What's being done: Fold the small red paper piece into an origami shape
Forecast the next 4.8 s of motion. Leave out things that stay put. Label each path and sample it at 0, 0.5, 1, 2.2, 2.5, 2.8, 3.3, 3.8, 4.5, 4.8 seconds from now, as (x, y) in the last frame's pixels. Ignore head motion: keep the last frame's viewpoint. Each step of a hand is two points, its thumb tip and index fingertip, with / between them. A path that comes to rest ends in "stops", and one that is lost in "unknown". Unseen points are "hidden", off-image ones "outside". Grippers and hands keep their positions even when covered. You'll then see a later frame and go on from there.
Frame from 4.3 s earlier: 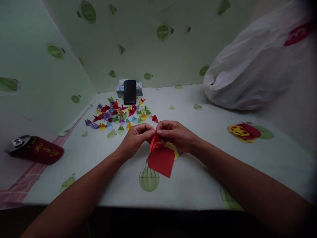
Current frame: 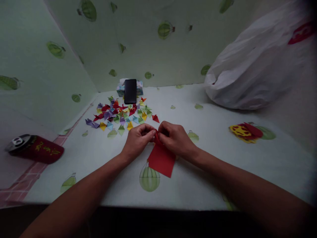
right hand: (161, 134)/(163, 137) (160, 134)/(159, 137) (158, 134)/(156, 138) (157, 134)/(156, 139) (157, 135)/(155, 139) (157, 132)/(157, 137) (155, 134)/(159, 135) (154, 134)/(160, 136) (156, 128)/(161, 130) (157, 128)/(161, 130)

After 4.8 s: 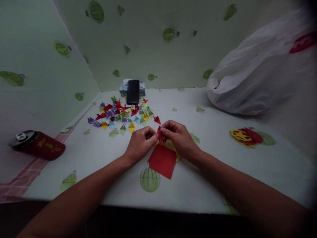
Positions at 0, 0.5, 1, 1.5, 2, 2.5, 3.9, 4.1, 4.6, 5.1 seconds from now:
left hand: (158, 135)/(156, 139) (160, 136)/(159, 133) (158, 134)/(156, 131) (158, 132)/(157, 131) (158, 132)/(157, 133) (157, 133)/(154, 130) (157, 132)/(156, 134) stops

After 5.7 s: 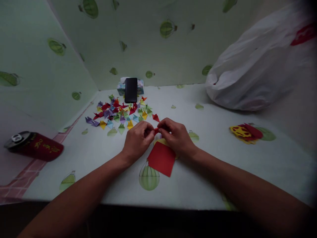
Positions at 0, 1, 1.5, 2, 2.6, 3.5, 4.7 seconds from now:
left hand: (152, 131)/(153, 132) (152, 132)/(154, 133) (152, 129)/(150, 132) (156, 127)/(153, 128) stops

